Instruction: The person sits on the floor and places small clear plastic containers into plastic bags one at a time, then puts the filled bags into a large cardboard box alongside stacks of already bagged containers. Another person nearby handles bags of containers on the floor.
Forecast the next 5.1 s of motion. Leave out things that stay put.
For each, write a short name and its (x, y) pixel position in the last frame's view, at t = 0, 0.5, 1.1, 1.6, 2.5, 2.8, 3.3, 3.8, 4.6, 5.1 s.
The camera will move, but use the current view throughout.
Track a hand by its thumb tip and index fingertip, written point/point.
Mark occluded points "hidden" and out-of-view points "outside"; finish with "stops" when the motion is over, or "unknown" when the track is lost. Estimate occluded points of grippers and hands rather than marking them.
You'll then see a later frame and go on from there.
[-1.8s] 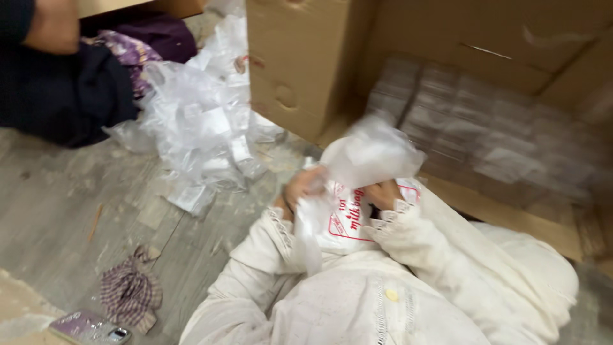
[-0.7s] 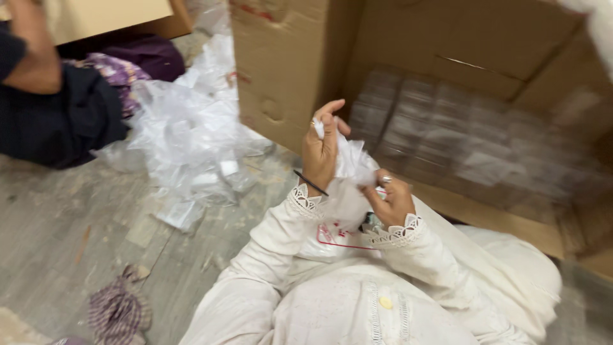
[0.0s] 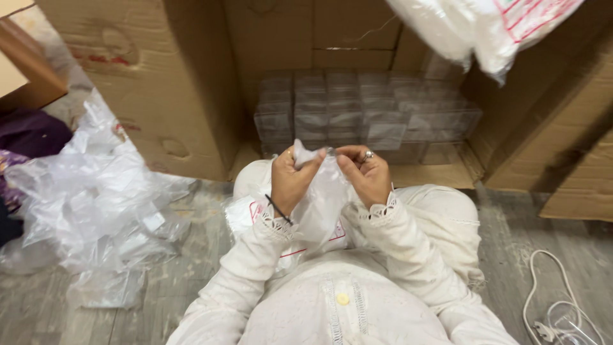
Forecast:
thin clear plastic bag: (321, 194) (326, 208) (330, 221) (349, 208) (358, 175) (338, 183) (212, 203) (206, 226) (205, 219) (205, 219)
small clear plastic container: hidden hidden hidden hidden (398, 132) (346, 176) (212, 198) (206, 226) (206, 220) (206, 220)
left hand: (324, 154)/(317, 160) (332, 170)/(325, 174) (336, 180)/(335, 190) (357, 159)/(361, 173) (353, 133)/(354, 140) (326, 155)/(329, 166) (200, 203)/(205, 206) (211, 220)/(185, 224) (302, 145)/(301, 149) (313, 151)/(310, 158)
right hand: (338, 161)/(339, 147) (342, 171)/(341, 174) (350, 176)/(348, 177) (381, 159)/(373, 175) (395, 147)/(394, 145) (370, 154)/(369, 157) (399, 106)/(406, 106) (460, 66)/(464, 64) (344, 128)/(360, 109) (329, 146)/(328, 150)

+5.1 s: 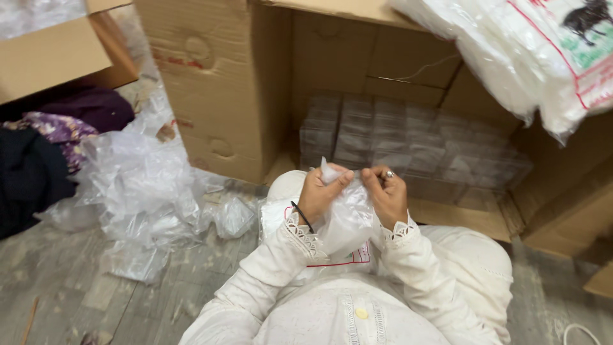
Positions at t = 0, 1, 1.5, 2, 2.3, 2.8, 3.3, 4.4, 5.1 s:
thin clear plastic bag: (347, 211) (344, 237) (373, 198) (345, 242) (213, 191) (186, 177) hidden hidden hidden
large open cardboard box: (402, 101) (402, 101) (402, 101) (402, 101) (402, 101) (402, 101) (410, 93) (407, 117) (409, 103)
left hand: (350, 174)/(346, 180) (346, 204)/(351, 206) (366, 150)/(369, 155) (332, 229)/(340, 235) (215, 183)/(214, 180) (190, 165)/(172, 170) (273, 155)/(250, 150) (273, 143)/(264, 139) (289, 147)/(281, 141)
right hand: (366, 172)/(364, 175) (392, 216)/(390, 212) (407, 166)/(403, 176) (337, 189)/(338, 187) (331, 206)/(334, 211) (397, 205)/(401, 202) (391, 212)/(392, 194) (422, 211)/(419, 195) (438, 205)/(439, 201)

